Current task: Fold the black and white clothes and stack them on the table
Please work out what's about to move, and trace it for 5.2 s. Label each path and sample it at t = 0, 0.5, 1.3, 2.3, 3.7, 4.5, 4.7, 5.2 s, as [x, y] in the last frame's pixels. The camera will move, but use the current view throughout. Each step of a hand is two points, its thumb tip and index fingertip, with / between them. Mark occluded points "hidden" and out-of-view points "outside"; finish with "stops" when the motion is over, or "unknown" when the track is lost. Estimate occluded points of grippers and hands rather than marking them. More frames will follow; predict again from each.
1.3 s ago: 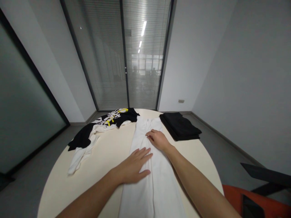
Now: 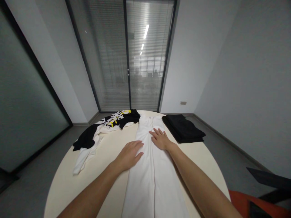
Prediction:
white garment: [153, 161] [153, 162] [153, 159] [155, 149] [151, 145] [154, 163] [156, 169] [156, 173]
left hand: [142, 153]/[144, 145] [141, 166]/[144, 159] [140, 164]/[143, 160] [146, 170]/[150, 145] [138, 146]/[138, 138] [149, 212]/[149, 206] [150, 169]/[152, 166] [148, 172]/[153, 163]

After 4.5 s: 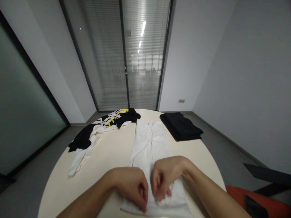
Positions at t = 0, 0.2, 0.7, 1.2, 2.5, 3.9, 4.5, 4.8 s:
white garment: [151, 162] [153, 168] [154, 172] [154, 173] [154, 172] [153, 175] [153, 171] [154, 166]
left hand: [146, 213]/[146, 206] [147, 168]/[149, 165] [146, 171]/[150, 162] [144, 175]/[151, 161] [145, 177]/[155, 154] [140, 173]/[141, 170] [143, 151]/[143, 149] [139, 152]/[141, 141]
right hand: [162, 199]/[156, 199] [151, 156]/[150, 157] [153, 160]/[153, 161] [150, 145]/[151, 147] [151, 140]/[152, 138] [166, 183]/[162, 173] [160, 158]/[159, 151] [160, 151]/[156, 142]

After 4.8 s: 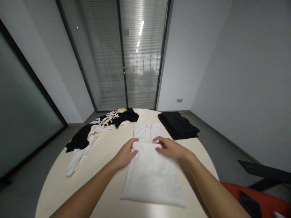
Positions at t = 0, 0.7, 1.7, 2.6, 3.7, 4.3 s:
white garment: [151, 165] [151, 172] [151, 176] [151, 177] [151, 178] [151, 175]
left hand: [137, 151]/[139, 140] [137, 144]/[138, 136] [140, 153]/[144, 144] [139, 157]/[140, 144] [138, 158]/[139, 154] [139, 144]/[139, 139]
right hand: [157, 149]/[154, 142] [164, 150]/[161, 148] [156, 162]/[157, 153] [153, 157]/[149, 153] [167, 163]/[169, 159] [163, 145]/[162, 145]

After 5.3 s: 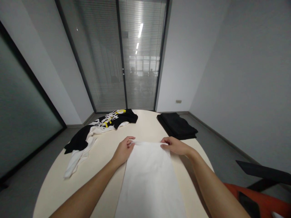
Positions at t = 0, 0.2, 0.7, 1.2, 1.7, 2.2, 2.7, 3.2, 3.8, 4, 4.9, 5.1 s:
white garment: [150, 179] [149, 179] [150, 177] [149, 175] [150, 177] [148, 171] [146, 155] [145, 150] [144, 151] [143, 151] [142, 146] [142, 146]
left hand: [135, 143]/[135, 139] [135, 144]/[134, 138] [134, 140]/[134, 138] [133, 140]/[132, 135] [148, 163]/[147, 149] [143, 155]/[143, 145] [146, 160]/[145, 146] [147, 172]/[148, 151] [139, 164]/[138, 145] [138, 163]/[137, 144] [124, 162]/[124, 154] [121, 168]/[120, 160]
right hand: [162, 146]/[162, 148] [161, 145]/[161, 145] [163, 149]/[164, 149] [162, 141]/[160, 137] [161, 142]/[158, 140] unknown

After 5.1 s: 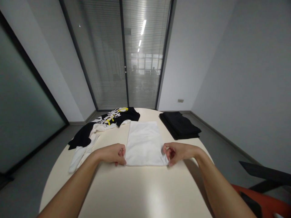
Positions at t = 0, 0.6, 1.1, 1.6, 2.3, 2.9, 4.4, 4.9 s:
white garment: [145, 144] [145, 144] [145, 145] [145, 145] [146, 145] [145, 145] [148, 176] [148, 175]
left hand: [123, 165]/[122, 157] [125, 165]/[124, 158] [125, 166]/[123, 158] [126, 166]/[128, 161] [139, 159]/[140, 144] [131, 167]/[132, 163] [136, 146]/[137, 140] [128, 143]/[131, 137]
right hand: [172, 169]/[165, 155] [170, 167]/[159, 152] [169, 165]/[162, 156] [167, 166]/[166, 159] [163, 164]/[159, 157] [156, 174]/[152, 164] [155, 144]/[153, 139] [156, 141]/[157, 137]

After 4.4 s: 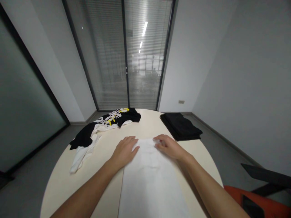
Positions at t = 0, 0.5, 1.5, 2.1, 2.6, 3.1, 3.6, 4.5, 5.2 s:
white garment: [149, 177] [149, 176] [149, 168] [146, 153] [148, 157] stops
left hand: [138, 147]/[138, 141] [129, 144]/[132, 138] [132, 136]/[130, 132] [132, 131]/[130, 128] [132, 165]/[133, 159] [129, 175]/[132, 168] [133, 151]/[133, 152] [128, 144]/[129, 145] [128, 146]/[130, 145]
right hand: [156, 145]/[154, 140] [157, 142]/[158, 138] [161, 135]/[161, 133] [161, 134]/[163, 134] [169, 158]/[169, 154] [170, 166]/[168, 160] [165, 152]/[163, 153] [162, 142]/[159, 141] [161, 141]/[159, 141]

